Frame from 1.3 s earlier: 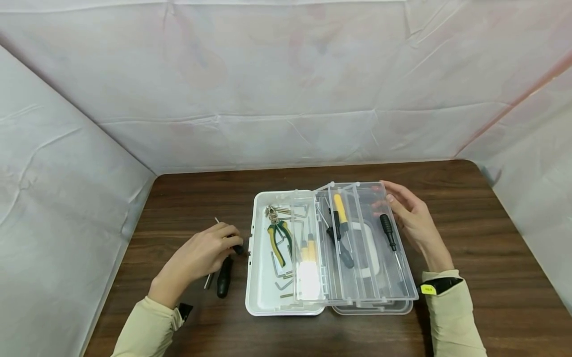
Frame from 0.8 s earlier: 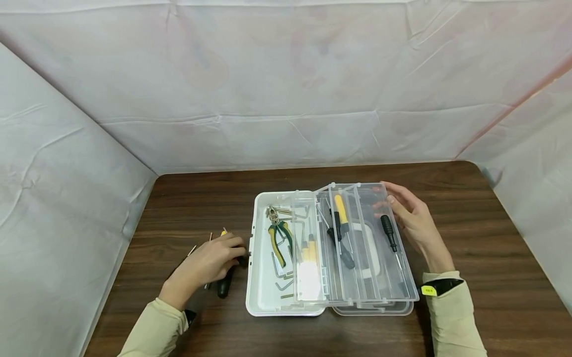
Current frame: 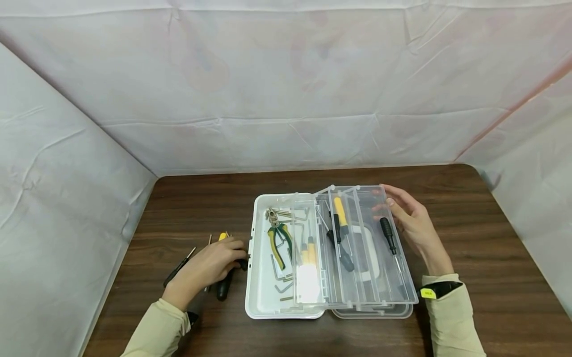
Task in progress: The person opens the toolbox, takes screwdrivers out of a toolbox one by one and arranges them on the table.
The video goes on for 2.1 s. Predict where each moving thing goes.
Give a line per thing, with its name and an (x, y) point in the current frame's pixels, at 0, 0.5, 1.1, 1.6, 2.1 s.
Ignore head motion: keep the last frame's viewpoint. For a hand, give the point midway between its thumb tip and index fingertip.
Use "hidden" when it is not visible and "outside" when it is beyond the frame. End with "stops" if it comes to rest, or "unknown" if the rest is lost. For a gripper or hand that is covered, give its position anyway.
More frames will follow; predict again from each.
left hand: (240, 265) (239, 259) (242, 251) (254, 245) unknown

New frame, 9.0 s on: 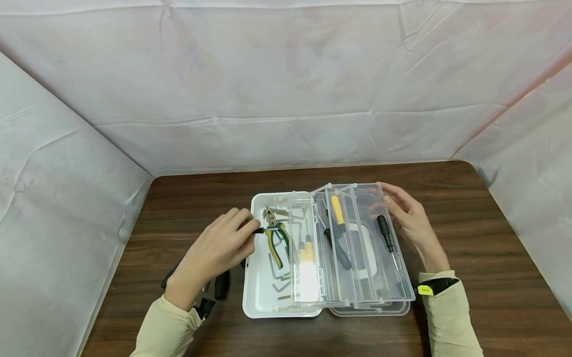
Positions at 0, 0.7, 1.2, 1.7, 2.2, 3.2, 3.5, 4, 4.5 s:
slim black screwdriver: (258, 231) (227, 246) (213, 249) (206, 250) (204, 248) (211, 248) (212, 248) hidden hidden
left hand: (251, 233) (221, 248) (209, 251) (203, 254) (198, 254) (207, 251) (207, 251) (212, 243) (233, 229)

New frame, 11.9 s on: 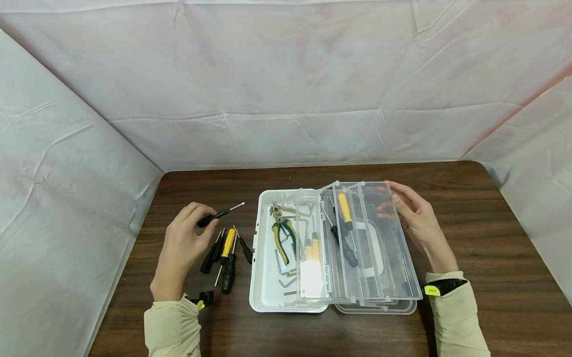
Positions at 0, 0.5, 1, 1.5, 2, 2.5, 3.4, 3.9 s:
black-handled screwdriver: (213, 217) (202, 235) (203, 242) stops
left hand: (212, 220) (201, 237) (201, 245) (202, 249) (202, 249) (205, 241) (257, 243) unknown
right hand: (390, 191) (390, 191) (390, 191) (390, 191) (391, 191) (392, 193) (396, 219) unknown

